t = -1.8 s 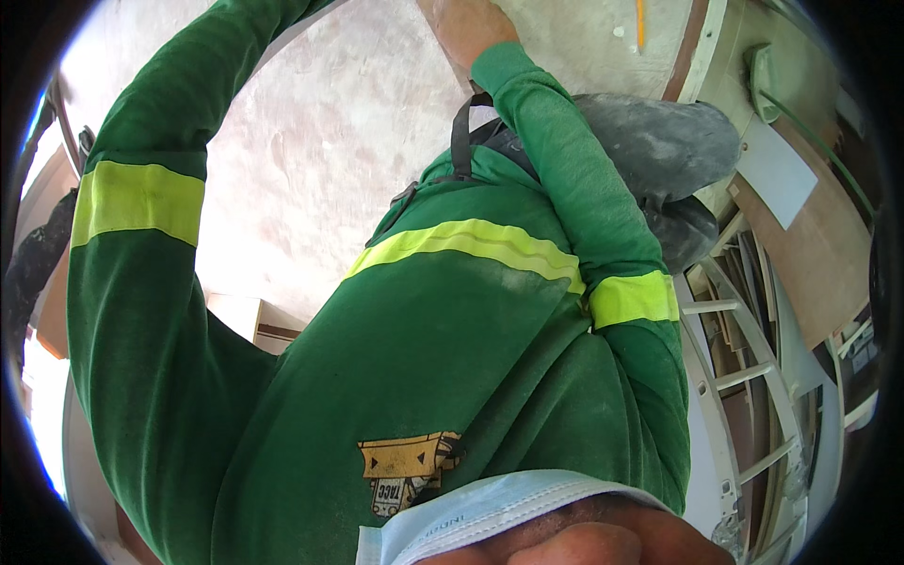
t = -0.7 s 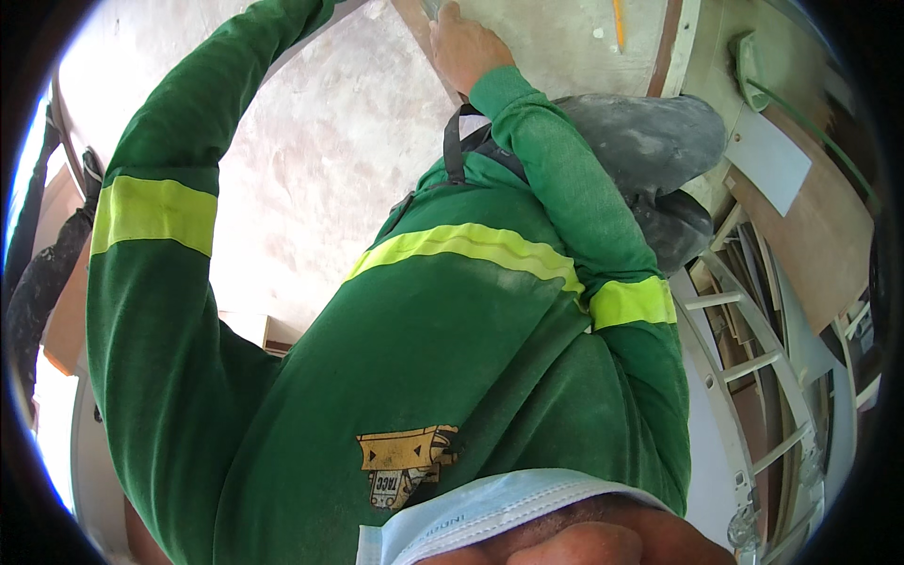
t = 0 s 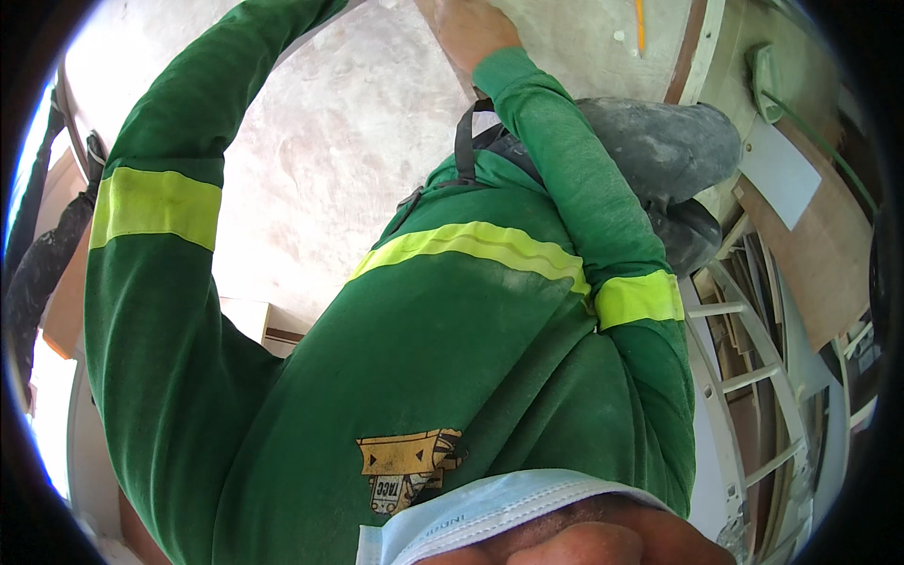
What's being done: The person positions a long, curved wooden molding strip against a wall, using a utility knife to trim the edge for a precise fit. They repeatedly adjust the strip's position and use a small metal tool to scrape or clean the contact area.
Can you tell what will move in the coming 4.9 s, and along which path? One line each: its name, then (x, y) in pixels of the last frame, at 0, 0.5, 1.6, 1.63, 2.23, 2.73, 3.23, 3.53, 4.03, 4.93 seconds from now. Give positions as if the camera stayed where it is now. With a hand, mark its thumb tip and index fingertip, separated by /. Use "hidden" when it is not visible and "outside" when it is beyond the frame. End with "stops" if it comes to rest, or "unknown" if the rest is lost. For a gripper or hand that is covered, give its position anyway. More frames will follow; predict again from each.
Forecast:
wooden straightedge with white end: (439, 34) (429, 12) (430, 19) (429, 18) (424, 1) (428, 17) (428, 11) (431, 15) (426, 4) (424, 3)

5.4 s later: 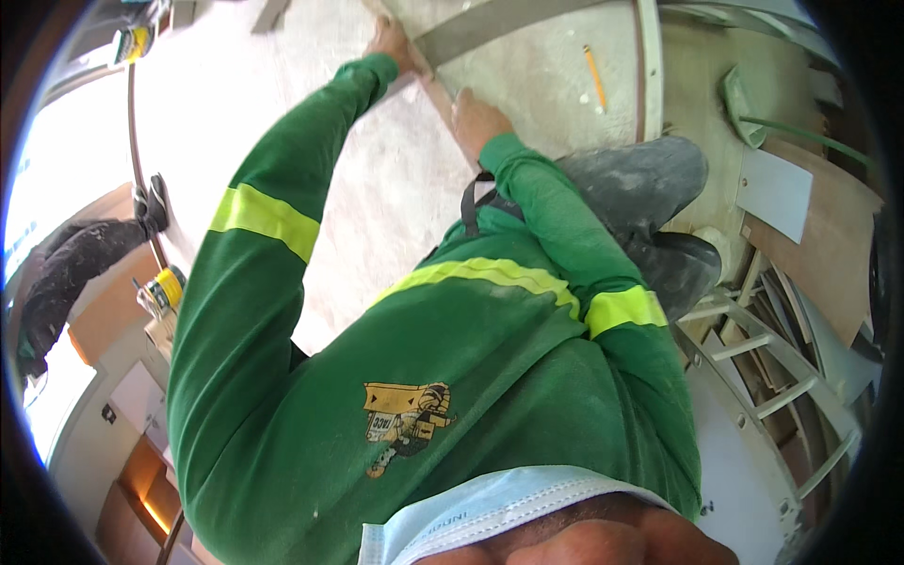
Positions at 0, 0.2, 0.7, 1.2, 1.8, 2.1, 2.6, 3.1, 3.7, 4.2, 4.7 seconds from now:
wooden straightedge with white end: (421, 71) (412, 71) (334, 118) (385, 259) (387, 279) stops
long gray laminate strip: (466, 31) (466, 31) (466, 31) (466, 31) (418, 66) (399, 62) (336, 79) (201, 155) (269, 103) (328, 107) (318, 111)
knife with gray handle: (452, 102) (454, 65) (547, 65) (578, 84) (585, 98) (581, 99) (585, 100) (576, 99) (517, 103) (509, 120) (475, 115)
left hand: (422, 70)/(392, 21) (413, 65)/(378, 21) (327, 100)/(309, 84) (341, 289)/(338, 273) (396, 92)/(363, 53) (400, 90)/(373, 56) (362, 81)/(359, 79) (191, 125)/(185, 123) (222, 102)/(212, 110) (250, 84)/(253, 81) (257, 102)/(263, 98)
right hand: (454, 108)/(467, 105) (457, 88)/(472, 82) (538, 74)/(544, 76) (564, 83)/(568, 80) (572, 90)/(579, 86) (567, 90)/(575, 88) (573, 89)/(581, 88) (566, 83)/(574, 79) (486, 121)/(505, 94) (471, 141)/(477, 119) (424, 136)/(436, 110)

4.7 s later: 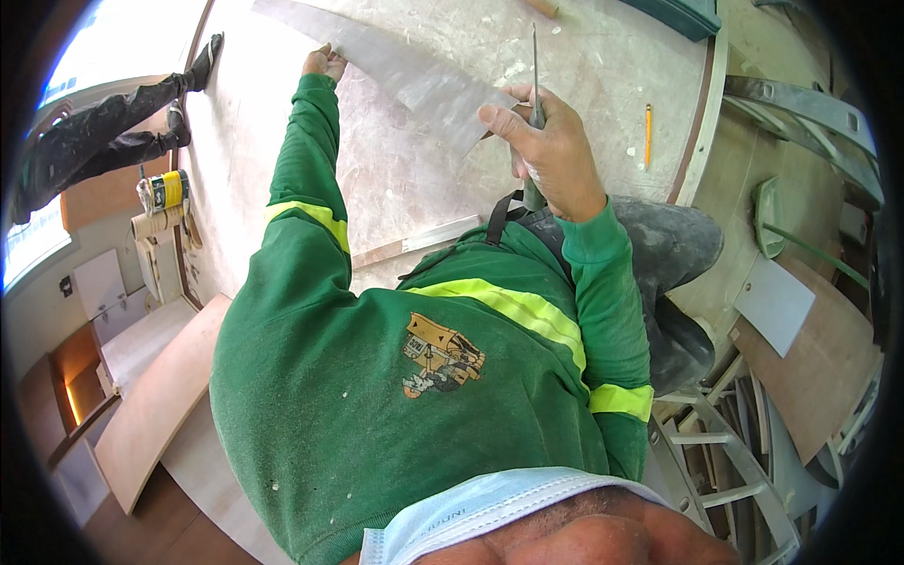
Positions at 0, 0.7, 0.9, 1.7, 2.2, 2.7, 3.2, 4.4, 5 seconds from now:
wooden straightedge with white end: (384, 253) (384, 253) (384, 253) (384, 253) (384, 253) (377, 262) (405, 156) (391, 123) (394, 99)
long gray laminate strip: (388, 64) (399, 54) (402, 61) (366, 48) (404, 58) (415, 55) stops
knife with gray handle: (537, 116) (517, 108) (507, 112) (493, 103) (533, 103) (550, 114) (579, 111) (521, 183) (509, 173)
left hand: (325, 45)/(332, 45) (441, 234)/(437, 194) (398, 142)/(424, 149) (319, 53)/(331, 49) (413, 130)/(405, 116) (413, 242)/(419, 217) (424, 164)/(448, 153) (376, 114)/(349, 107) (367, 69)/(332, 79)
right hand: (486, 114)/(500, 102) (490, 117)/(504, 116) (479, 125)/(493, 117) (464, 105)/(460, 105) (522, 122)/(536, 108) (538, 131)/(557, 120) (560, 117)/(583, 116) (508, 196)/(528, 181) (510, 185)/(519, 161)

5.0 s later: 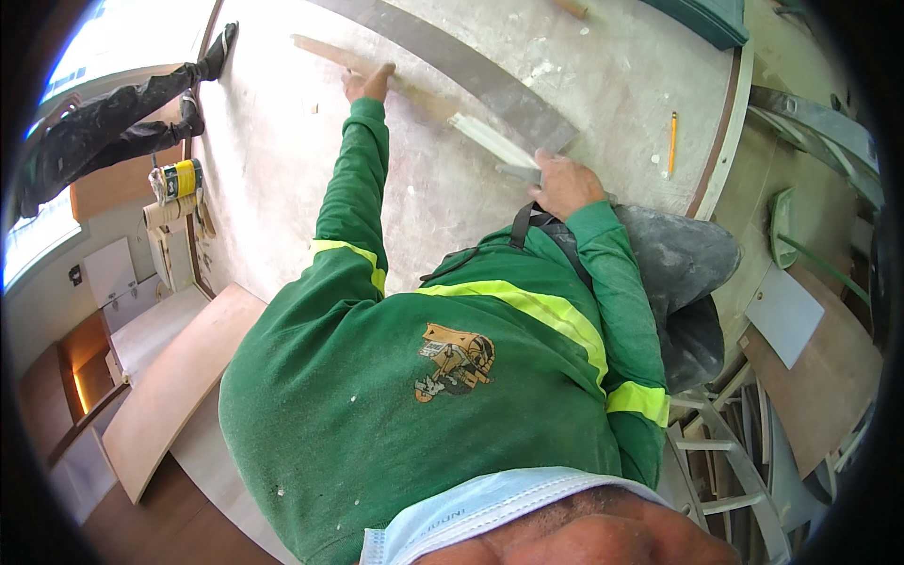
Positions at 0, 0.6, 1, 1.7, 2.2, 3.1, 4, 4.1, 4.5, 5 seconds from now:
wooden straightedge with white end: (421, 97) (459, 67) (487, 69) (462, 48) (453, 40) (463, 55) (471, 56) (472, 57) (477, 57) (481, 58)
knife with gray handle: (534, 175) (553, 148) (560, 154) (583, 149) (572, 171) (561, 153) stops
left hand: (390, 63)/(354, 72) (414, 33)/(401, 45) (392, 34)/(379, 37) (392, 39)/(380, 38) (401, 44)/(378, 40) (390, 40)/(382, 37) (391, 38)/(380, 30) stops
right hand: (535, 188)/(544, 163) (551, 159)/(567, 140) (562, 166)/(575, 151) (582, 162)/(593, 141) (579, 166)/(569, 149) (566, 170)/(578, 151) stops

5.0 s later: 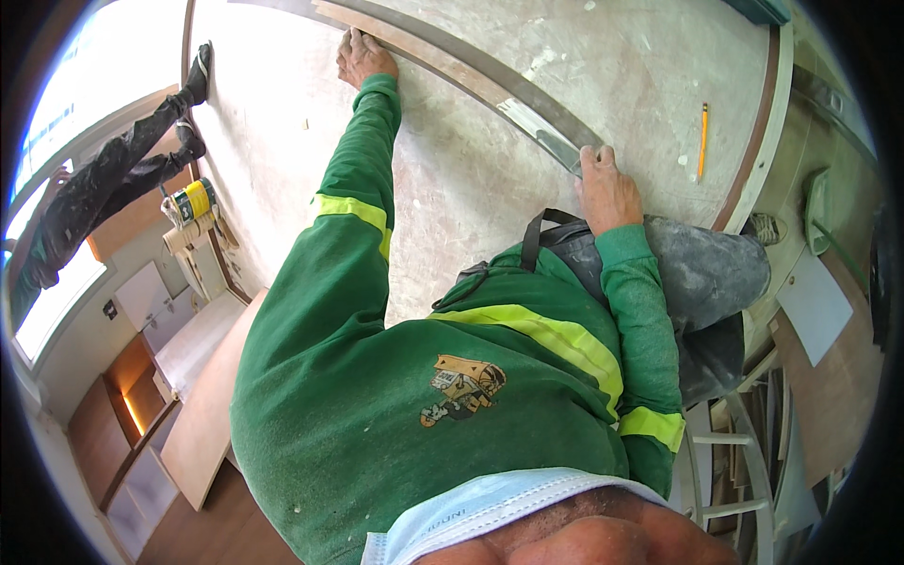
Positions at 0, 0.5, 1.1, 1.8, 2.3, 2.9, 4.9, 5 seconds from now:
wooden straightedge with white end: (459, 72) (466, 78) (470, 74) (474, 80) stops
knife with gray handle: (572, 160) (579, 158) (597, 151) stops
right hand: (582, 178)/(594, 153) (586, 179)/(602, 159) (593, 173)/(612, 151) (587, 179)/(611, 156) (587, 177)/(613, 154) (590, 174)/(614, 158) (591, 172)/(614, 147) (591, 172)/(614, 147)

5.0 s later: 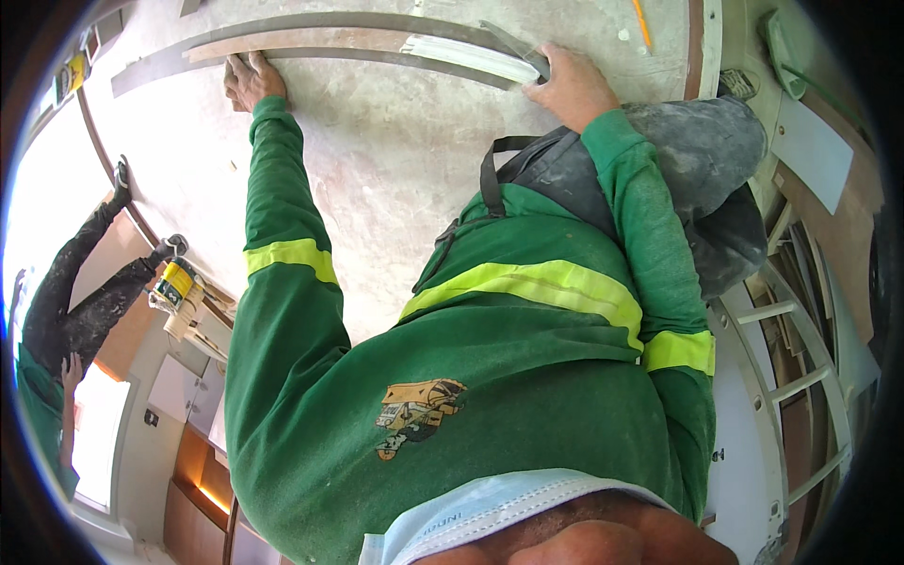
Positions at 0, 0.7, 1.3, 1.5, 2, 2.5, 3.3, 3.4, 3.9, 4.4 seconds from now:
knife with gray handle: (533, 59) (557, 45) (516, 53) stops
right hand: (528, 85)/(543, 50) (528, 70)/(555, 45) (509, 78)/(526, 48) stops

